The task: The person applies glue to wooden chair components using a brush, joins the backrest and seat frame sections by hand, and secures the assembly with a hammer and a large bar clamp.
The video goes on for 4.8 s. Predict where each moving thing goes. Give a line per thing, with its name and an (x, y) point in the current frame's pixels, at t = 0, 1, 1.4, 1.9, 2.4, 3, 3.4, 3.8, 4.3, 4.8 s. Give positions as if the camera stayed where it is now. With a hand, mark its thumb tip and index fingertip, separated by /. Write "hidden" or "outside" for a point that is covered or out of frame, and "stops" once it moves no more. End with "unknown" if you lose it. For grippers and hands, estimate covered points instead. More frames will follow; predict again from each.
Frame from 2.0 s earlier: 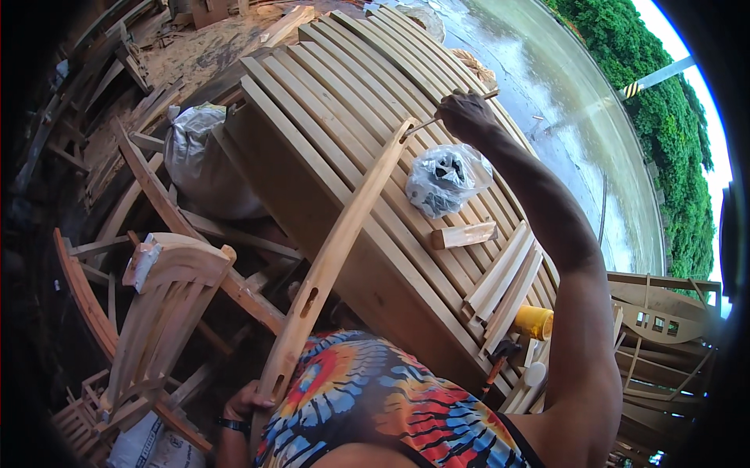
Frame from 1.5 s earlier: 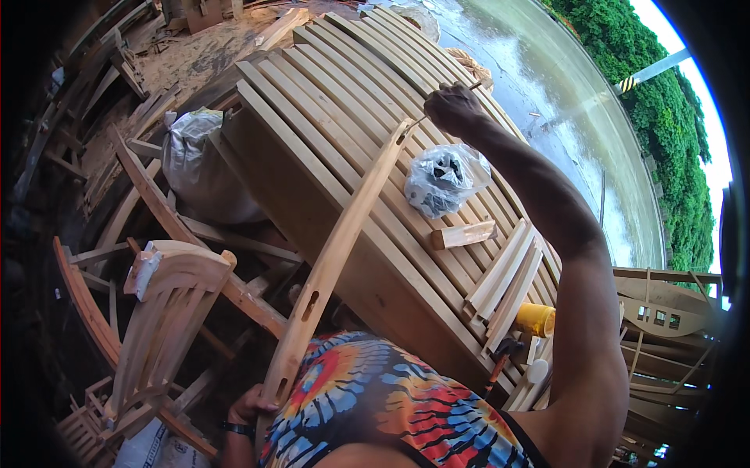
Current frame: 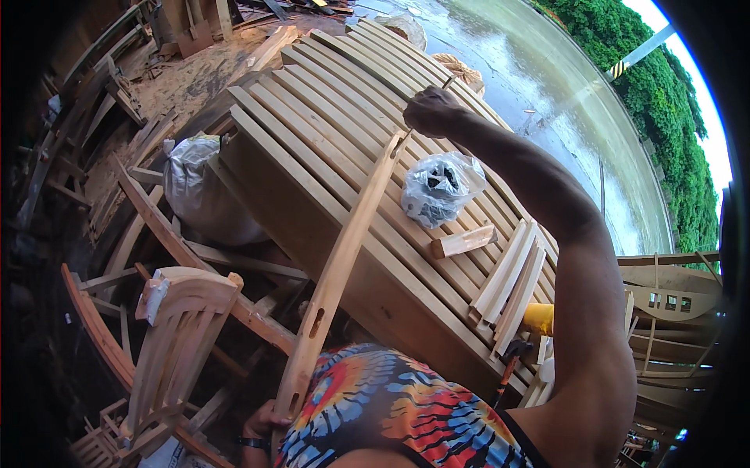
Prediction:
long curved wooden chair leg with mortises: (341, 260) (336, 260) (336, 259) (336, 260) (336, 260) (337, 263) (334, 262) (321, 250) (357, 173) (368, 154)
flat wooden glue stick: (428, 109) (428, 106) (424, 103) (430, 98) (432, 117) (427, 116) (428, 117) (520, 122) (610, 319) (575, 322)
left hand: (285, 419)/(299, 408) (278, 414)/(294, 399) (277, 412)/(294, 400) (279, 413)/(297, 402) (278, 412)/(294, 403) (281, 413)/(295, 405) (278, 413)/(294, 404) (267, 397)/(282, 387) (267, 335)/(300, 325) (278, 298)/(303, 288)
right hand: (422, 119)/(423, 121) (414, 117)/(417, 119) (413, 117)/(415, 119) (431, 105)/(430, 106) (433, 122)/(431, 120) (427, 124)/(424, 123) (427, 125)/(426, 124) (526, 128)/(524, 127) (615, 318)/(619, 309) (564, 324)/(565, 319)

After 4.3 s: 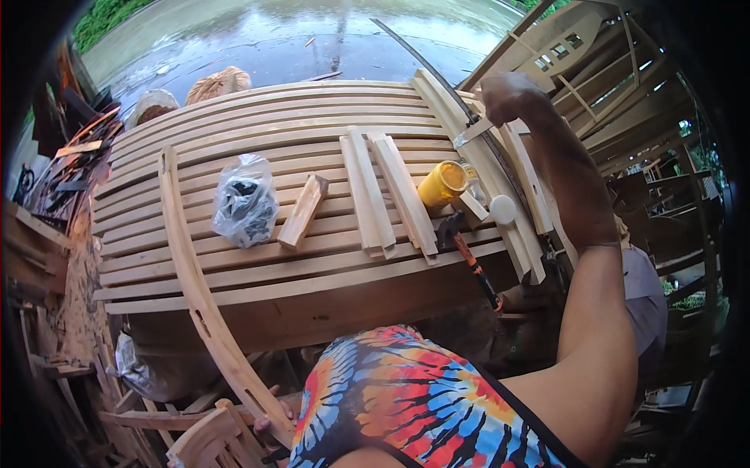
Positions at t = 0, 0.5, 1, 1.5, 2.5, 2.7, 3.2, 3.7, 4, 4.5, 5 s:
long curved wooden chair leg with mortises: (186, 267) (179, 246) (182, 241) (181, 244) (217, 326) (219, 327) (216, 323) (218, 333) (220, 329) stops
flat wooden glue stick: (490, 122) (468, 155) (506, 163) (351, 146) (196, 218) (173, 208) (181, 199) (186, 226) (181, 231) (181, 244) (180, 232)
left hand: (262, 424)/(275, 393) (239, 396)/(252, 368) (240, 391)/(256, 367) (241, 385)/(256, 367) (251, 386)/(265, 366) (247, 390)/(265, 372) (248, 377)/(265, 361) (250, 387)/(266, 369) (254, 385)/(268, 367) stops
right hand: (493, 117)/(489, 105) (461, 168)/(458, 162) (524, 168)/(519, 156) (362, 143)/(350, 148) (203, 220)/(203, 226) (176, 254)/(179, 252) (186, 242)/(190, 239) (197, 223)/(194, 230) (187, 230)/(188, 236) (189, 251)/(192, 253) (189, 240)/(190, 241)

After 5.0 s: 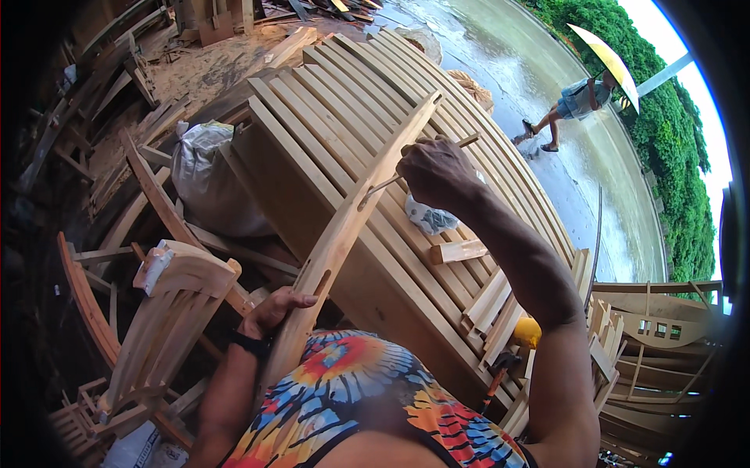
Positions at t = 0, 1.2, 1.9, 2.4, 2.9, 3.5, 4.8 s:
long curved wooden chair leg with mortises: (339, 238) (338, 236) (339, 240) (340, 236) (340, 237) (341, 237) (357, 190)
flat wooden glue stick: (422, 165) (432, 182) (430, 200) (454, 198) (434, 198) (440, 203) (569, 341)
left hand: (312, 299)/(322, 299) (313, 300)/(320, 300) (323, 303)/(322, 300) (316, 300)/(316, 303) (318, 302)/(316, 303) (318, 303)/(316, 302) (307, 256)/(328, 252)
right hand: (420, 177)/(419, 178) (433, 181)/(431, 184) (420, 196)/(423, 198) (458, 197)/(459, 203) (424, 196)/(431, 200) (437, 204)/(439, 206) (561, 334)/(560, 333)

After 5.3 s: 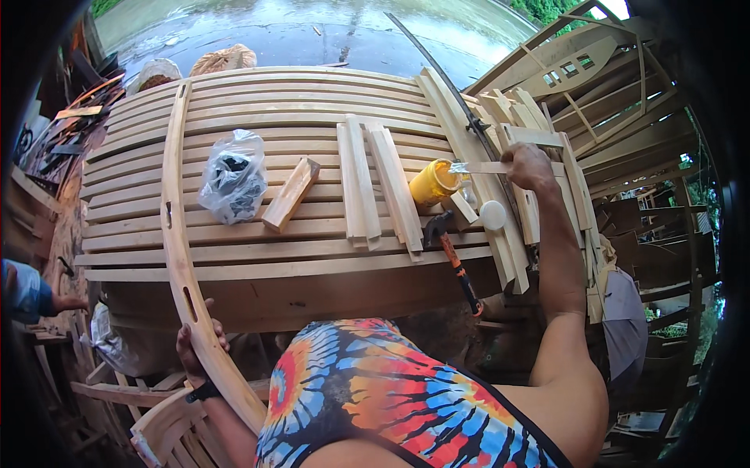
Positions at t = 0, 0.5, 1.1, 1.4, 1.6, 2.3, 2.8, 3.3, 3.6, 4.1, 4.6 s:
long curved wooden chair leg with mortises: (176, 252) (179, 278) (177, 279) (178, 278) (176, 275) stops
flat wooden glue stick: (502, 167) (403, 178) (191, 246) (188, 246) (192, 245) (197, 251) (210, 244) (191, 254) (188, 255) (200, 249) (193, 263)
left hand: (178, 325)/(206, 301) (202, 352)/(214, 318) (214, 348)/(206, 311) (214, 347)/(205, 311) (214, 347)/(203, 308) (213, 350)/(204, 312) (210, 351)/(204, 313) (211, 350)/(202, 313) (212, 347)/(200, 312) (203, 354)/(201, 317) (203, 353)/(201, 315)
right hand: (511, 171)/(503, 164) (420, 192)/(402, 173) (200, 250)/(192, 257) (191, 262)/(195, 261) (196, 263)/(202, 260) (205, 251)/(194, 254) (214, 262)/(223, 243) (198, 280)/(201, 271) (192, 277)/(198, 273) (211, 254)/(219, 251) (193, 285)/(200, 278)

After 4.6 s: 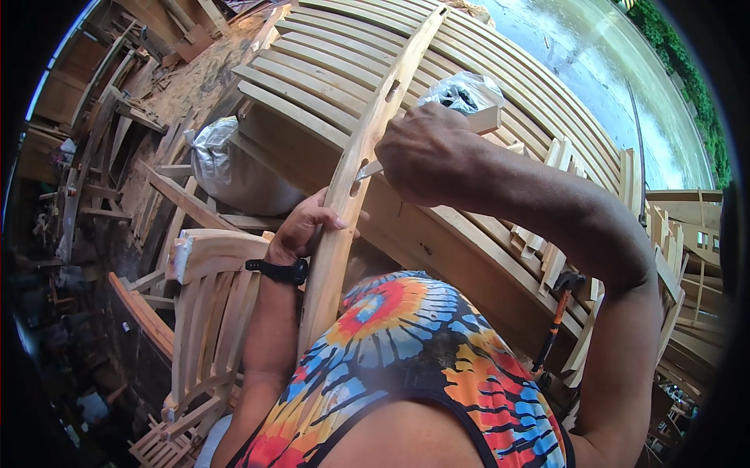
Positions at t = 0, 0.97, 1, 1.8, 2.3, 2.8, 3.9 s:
long curved wooden chair leg with mortises: (364, 138) (368, 137) (367, 136) (367, 136) (362, 134) (344, 189) (343, 170)
right hand: (408, 163)/(414, 163) (429, 153)/(432, 155) (426, 153)/(429, 155) (414, 167)/(415, 165) (412, 165)/(413, 167) (382, 174)/(386, 167) (405, 169)/(398, 164)

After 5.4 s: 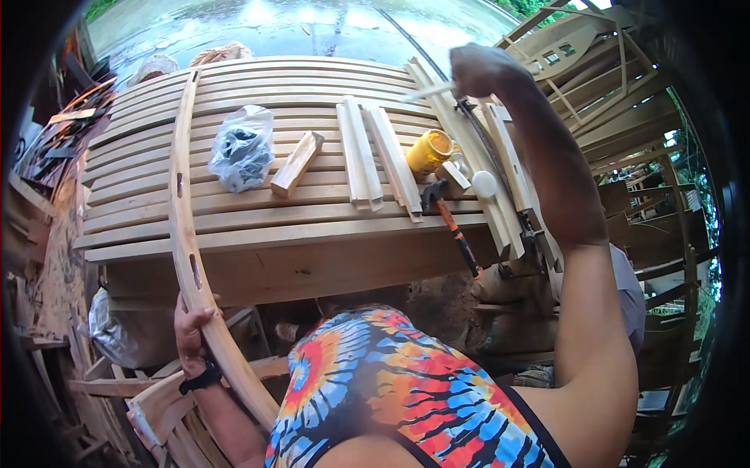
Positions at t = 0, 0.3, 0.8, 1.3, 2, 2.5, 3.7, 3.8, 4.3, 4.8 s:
long curved wooden chair leg with mortises: (183, 228) (178, 239) (214, 330) outside outside outside outside outside outside outside
flat wooden glue stick: (448, 87) (461, 140) (434, 134) hidden hidden hidden hidden hidden hidden hidden
left hand: (207, 311)/(201, 286) (210, 324)/(202, 298) (293, 410)/(255, 378) outside unknown
right hand: (458, 93)/(463, 84) (467, 143)/(474, 132) (421, 134)/(421, 122) outside unknown

